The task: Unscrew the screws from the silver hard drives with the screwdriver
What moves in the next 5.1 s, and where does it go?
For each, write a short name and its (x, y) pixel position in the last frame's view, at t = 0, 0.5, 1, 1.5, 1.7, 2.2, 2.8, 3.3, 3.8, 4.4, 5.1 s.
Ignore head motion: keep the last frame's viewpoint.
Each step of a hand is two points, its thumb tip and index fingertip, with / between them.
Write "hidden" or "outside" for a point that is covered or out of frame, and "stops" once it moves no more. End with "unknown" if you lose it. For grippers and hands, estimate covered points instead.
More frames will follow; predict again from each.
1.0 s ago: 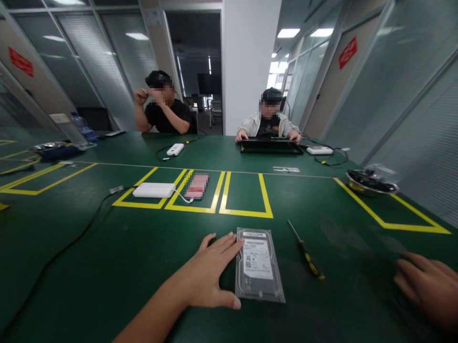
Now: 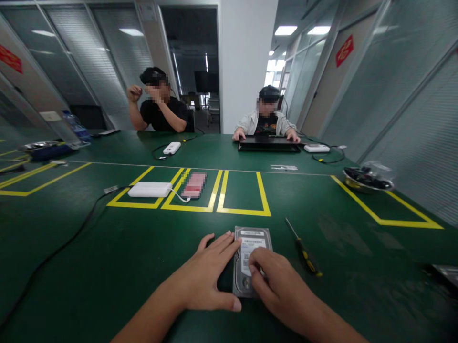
tiny metal screw: hidden hidden hidden hidden hidden (258, 259) (254, 261) (237, 246) (237, 242) (239, 252) (239, 258)
right hand: (254, 269)/(253, 274) (257, 271)/(255, 277) (257, 273)/(256, 280) (257, 263)/(255, 272) (257, 259)/(254, 269) (259, 258)/(256, 268) (258, 261)/(255, 270) (255, 271)/(253, 277) (255, 275)/(251, 280) stops

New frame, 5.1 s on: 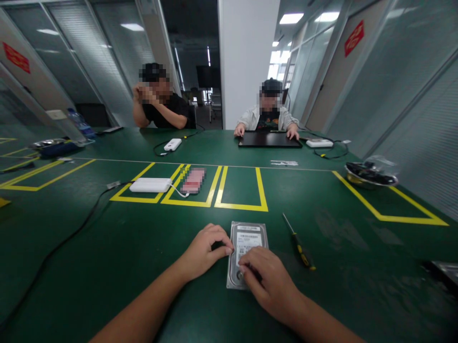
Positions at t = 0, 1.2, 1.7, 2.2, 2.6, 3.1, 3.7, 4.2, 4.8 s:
black and yellow screwdriver: (300, 249) (300, 249) (286, 220) (288, 221) (288, 227) (303, 223) (280, 212) (275, 202) (250, 229)
right hand: (245, 267)/(240, 270) (252, 262)/(246, 264) (292, 242)/(290, 236) (301, 251)/(293, 233) (302, 247)/(296, 235) (300, 224)/(313, 210) (286, 214)/(296, 193) (280, 205)/(296, 186) (252, 237)/(261, 211)

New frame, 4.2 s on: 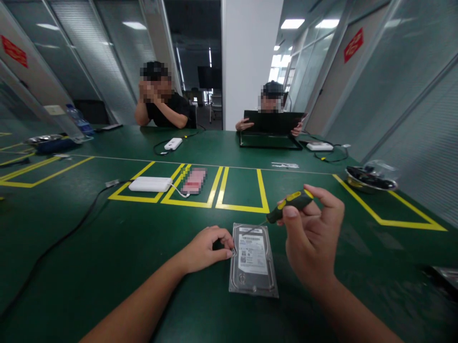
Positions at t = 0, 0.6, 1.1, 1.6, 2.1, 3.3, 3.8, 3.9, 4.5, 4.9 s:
black and yellow screwdriver: (285, 206) (258, 232) (260, 227) (254, 226) (252, 226) (240, 230) stops
right hand: (289, 208)/(306, 189) (258, 241)/(268, 214) (258, 234)/(272, 211) (251, 232)/(262, 210) (250, 232)/(260, 209) (240, 232)/(238, 218) (237, 233)/(235, 218) (241, 230)/(235, 218) (242, 229)/(234, 217) (238, 232)/(236, 220)

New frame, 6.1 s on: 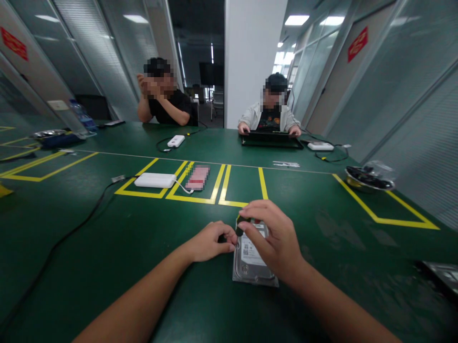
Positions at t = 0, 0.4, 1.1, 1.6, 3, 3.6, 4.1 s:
black and yellow screwdriver: (241, 223) (243, 224) (245, 225) (241, 224) (243, 223) (286, 210) (306, 222)
right hand: (245, 224)/(239, 215) (243, 227)/(238, 215) (240, 229)/(242, 217) (247, 226)/(235, 212) (241, 227)/(239, 212) (284, 213)/(288, 195) (305, 224)/(310, 222)

